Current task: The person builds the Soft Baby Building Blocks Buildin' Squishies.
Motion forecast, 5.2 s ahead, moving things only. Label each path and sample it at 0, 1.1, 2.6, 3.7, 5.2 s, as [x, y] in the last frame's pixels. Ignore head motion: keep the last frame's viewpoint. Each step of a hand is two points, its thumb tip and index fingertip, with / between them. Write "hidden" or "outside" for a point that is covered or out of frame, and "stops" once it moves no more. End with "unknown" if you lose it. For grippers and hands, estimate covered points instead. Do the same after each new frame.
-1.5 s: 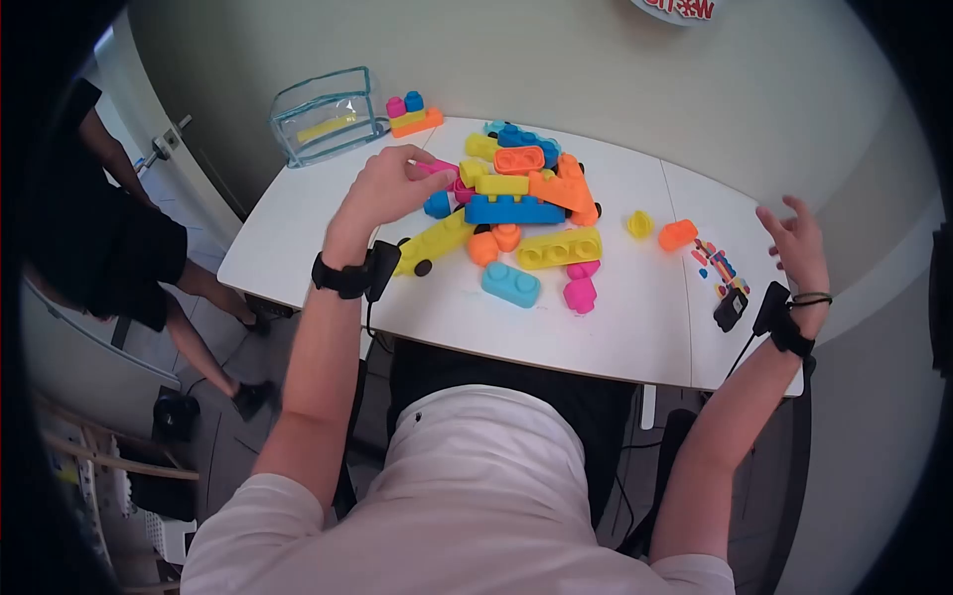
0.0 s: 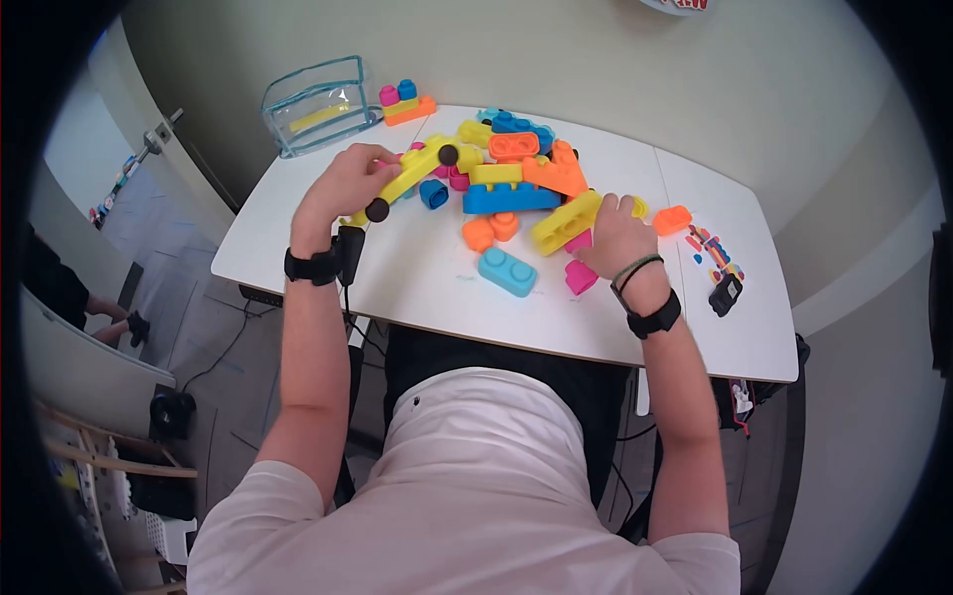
yellow wheeled base: [408, 177] [530, 284] [517, 288] stops
long pink block: hidden [381, 170] [381, 178] [479, 134] [504, 272]
small pink block: [581, 275] [587, 259] [589, 239] stops
left hand: [395, 164]/[393, 163] [509, 280]/[522, 258] [401, 157]/[388, 176] [454, 150]/[459, 119] [483, 279]/[521, 228]
right hand: [580, 251]/[612, 205] [593, 270]/[593, 243] [616, 239]/[630, 214] [564, 221]/[539, 165] [537, 288]/[535, 270]

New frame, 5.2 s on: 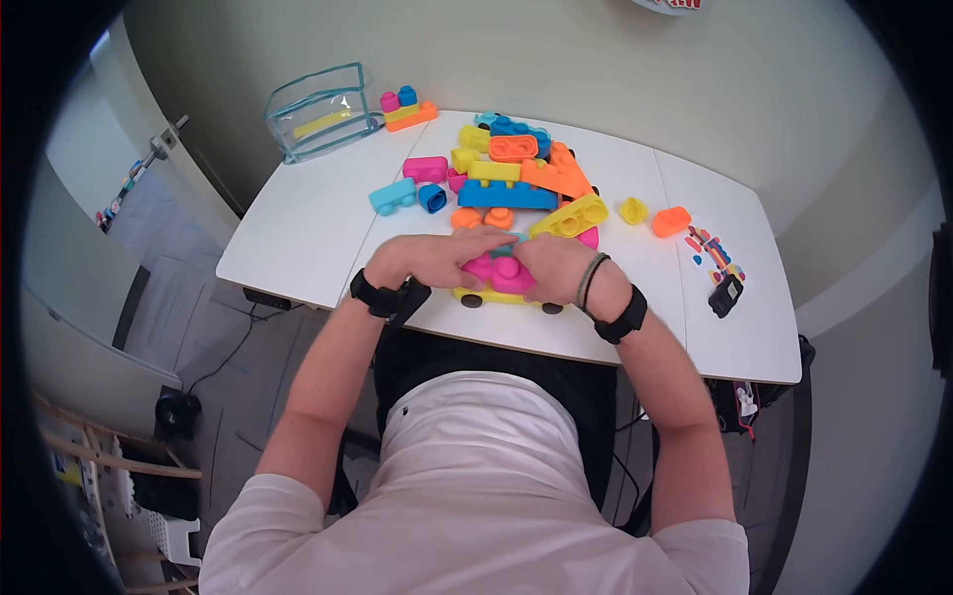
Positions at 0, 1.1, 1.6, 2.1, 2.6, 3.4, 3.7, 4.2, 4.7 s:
yellow wheeled base: [506, 296] [492, 291] [483, 292] [515, 299] [518, 302] [501, 305] stops
long pink block: [499, 274] [486, 266] [482, 270] [513, 276] [517, 279] [511, 285] stops
small yellow block: [633, 211] [633, 211] [633, 211] hidden hidden [513, 218] [492, 241] [492, 265] [490, 257]
light blue two-stud block: [503, 248] [503, 248] [503, 248] [503, 248] [503, 248] [503, 248] [503, 248] [512, 237] [519, 227]
left hand: [479, 281]/[516, 231] [455, 286]/[473, 254] [457, 287]/[476, 253] [456, 287]/[480, 248] [462, 297]/[485, 257] [510, 254]/[519, 195] [487, 263]/[497, 214] [480, 289]/[504, 242] [479, 283]/[495, 233]
right hand: [532, 290]/[531, 272] [499, 288]/[494, 240] [498, 294]/[499, 240] [614, 179]/[630, 173] [635, 216]/[637, 207] [524, 223]/[525, 189] [531, 231]/[526, 212] [516, 245]/[506, 236] [533, 230]/[529, 211]

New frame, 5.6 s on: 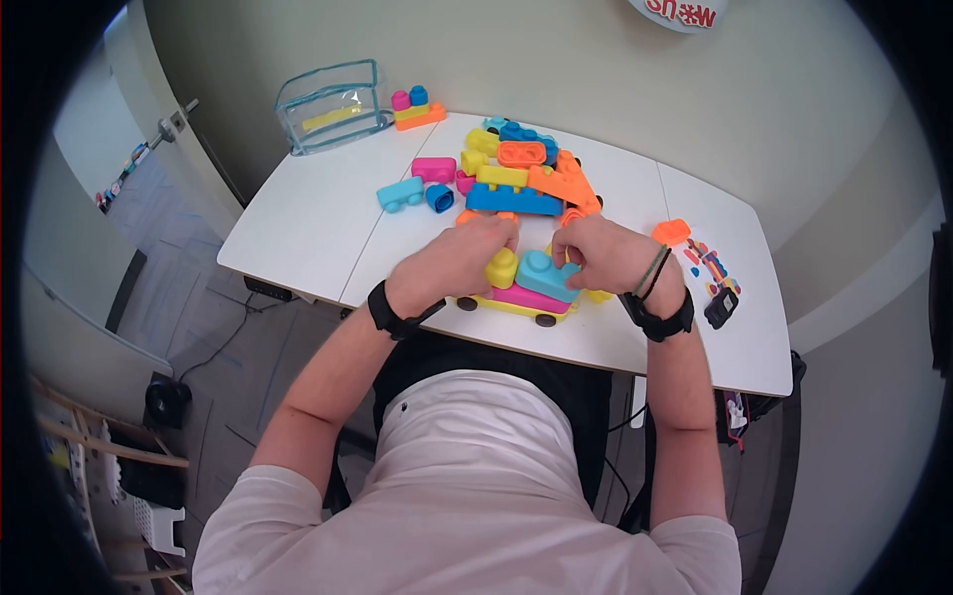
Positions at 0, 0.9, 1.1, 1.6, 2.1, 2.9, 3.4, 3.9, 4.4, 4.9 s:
yellow wheeled base: [511, 309] [506, 309] [509, 308] [527, 308] [539, 311] stops
long pink block: [520, 297] [515, 301] [516, 300] [535, 301] [549, 302] [542, 298] stops
small yellow block: [502, 268] [495, 273] [495, 272] [517, 273] [536, 276] stops
light blue two-stud block: [546, 275] [540, 282] [543, 278] [563, 284] [576, 285] [591, 288] stops
small orange block: [468, 219] [468, 219] [468, 219] [468, 219] [468, 219] [474, 217] [595, 211] [604, 241] [620, 251] [620, 267]
left hand: [487, 289]/[506, 246] [479, 296]/[501, 252] [478, 299]/[500, 253] [506, 295]/[528, 253] [529, 293]/[538, 250] [481, 221]/[463, 191] [537, 191]/[538, 177] [521, 212]/[469, 207] [505, 220]/[487, 218] [511, 228]/[500, 209]
right hand: [576, 282]/[566, 261] [550, 290]/[557, 261] [546, 281]/[557, 255] [561, 278]/[557, 275] [593, 269]/[580, 268] [567, 268]/[564, 233] [591, 224]/[585, 177] [607, 257]/[597, 222] [623, 267]/[624, 222] [626, 280]/[621, 248]

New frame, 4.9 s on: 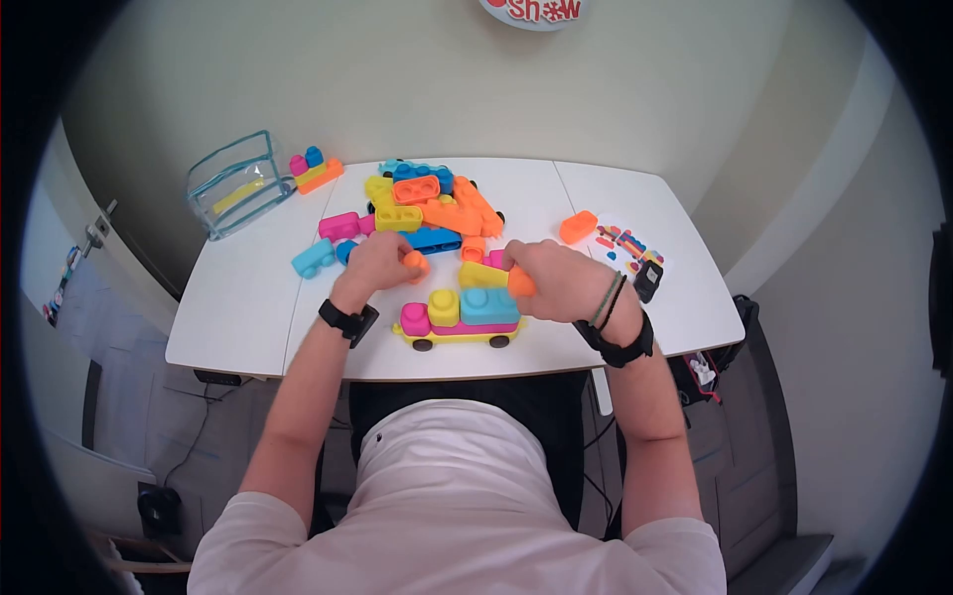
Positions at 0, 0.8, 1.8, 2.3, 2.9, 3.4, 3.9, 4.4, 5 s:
yellow wheeled base: [459, 338] [459, 338] [417, 338] [401, 332] [291, 313] [249, 292] stops
long pink block: [457, 329] [457, 329] [415, 329] [404, 322] [284, 303] [244, 288] stops
small yellow block: [442, 306] hidden [404, 317] hidden hidden hidden hidden hidden hidden
light blue two-stud block: [488, 306] [488, 306] [443, 317] [414, 313] [294, 290] [251, 276] stops
small orange block: [521, 280] [507, 294] [462, 289] [423, 285] [300, 269] [249, 257] stops
small orange block: [415, 265] [478, 285] [434, 289] [401, 279] [274, 268] [231, 262] stops
light blue wheeled base: [393, 167] [393, 167] [393, 167] [393, 167] [393, 167] [393, 167] hidden hidden [428, 178]
left hand: [418, 268]/[405, 253] [476, 300]/[478, 266] [432, 304]/[435, 271] [396, 292]/[406, 260] [278, 282]/[276, 251] [237, 228]/[223, 206] [452, 156]/[428, 156] [458, 168]/[434, 176] [420, 169]/[421, 164]
right hand: [530, 291]/[519, 261] [522, 300]/[498, 260] [473, 296]/[448, 250] [433, 299]/[418, 265] [428, 312]/[425, 275] [458, 267]/[466, 257] [521, 235]/[527, 228] [516, 247]/[526, 239] [503, 262]/[516, 252]

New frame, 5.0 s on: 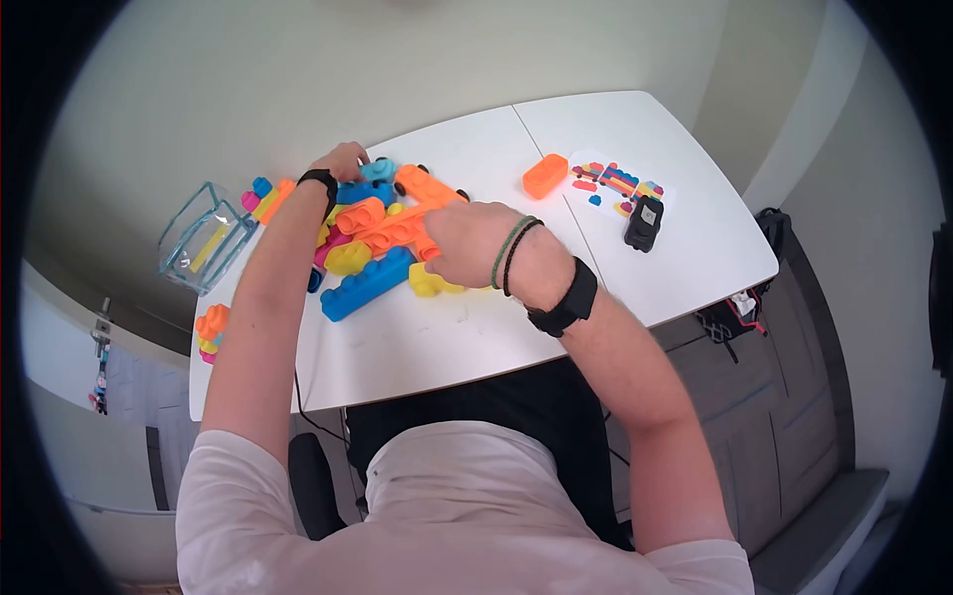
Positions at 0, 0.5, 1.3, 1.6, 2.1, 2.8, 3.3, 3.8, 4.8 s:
light blue wheeled base: [377, 171] [326, 134] [394, 316] [378, 330] stops
long orange block: [399, 232] [399, 232] [391, 227] [395, 220] [353, 266] [387, 303] [385, 307] stops
yellow three-stud block: [438, 278] [438, 278] [438, 278] [438, 278] [438, 278] [448, 271] [455, 267] [440, 249] [386, 290]
left hand: [363, 166]/[365, 159] [331, 110]/[337, 99] [398, 329]/[385, 280] [353, 281]/[332, 236] [311, 281]/[310, 258] [349, 323]/[346, 303] [344, 326]/[341, 306] [340, 307]/[333, 268] [349, 315]/[343, 276]
right hand: [433, 263]/[451, 242] [473, 196]/[491, 186] [432, 234]/[418, 210] [426, 214]/[411, 180] [390, 275]/[374, 231] [434, 310]/[417, 279] [473, 279]/[476, 228] [453, 233]/[452, 227] [401, 282]/[395, 266]

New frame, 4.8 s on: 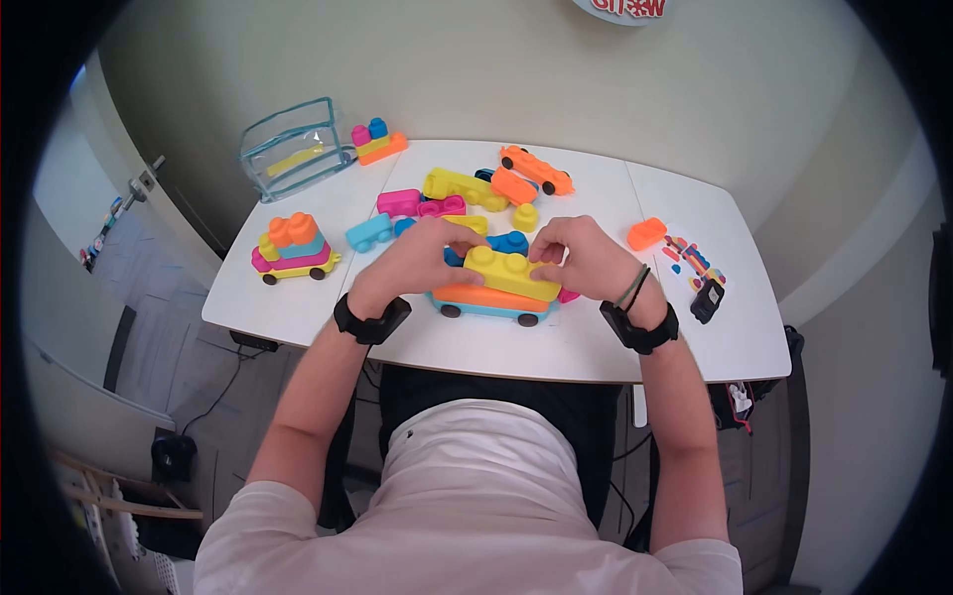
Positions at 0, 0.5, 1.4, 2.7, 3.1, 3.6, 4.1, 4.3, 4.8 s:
small dark blue block: [405, 228] [405, 228] [421, 211] [448, 265] stops
pink two-stud block: [398, 202] [398, 202] [398, 202] [410, 202] [410, 201] [410, 189] [457, 178] [480, 223] [445, 193]
pink two-stud block: [441, 207] [441, 207] [441, 207] [441, 207] [441, 207] [441, 207] [513, 195] [535, 209] [531, 247]
left hand: [475, 280]/[481, 244] [471, 282]/[468, 247] [439, 227]/[428, 199] [424, 198]/[411, 191] [423, 218]/[413, 200] [426, 216]/[422, 195] [493, 191]/[477, 180] [511, 200]/[507, 201] [466, 219]/[467, 169]
right hand: [541, 272]/[539, 256] [528, 276]/[521, 253] [542, 284]/[535, 259] [567, 267]/[570, 252] [571, 284]/[572, 273] [578, 288]/[583, 271] [536, 261]/[548, 174] [531, 239]/[548, 174] [537, 243]/[546, 224]

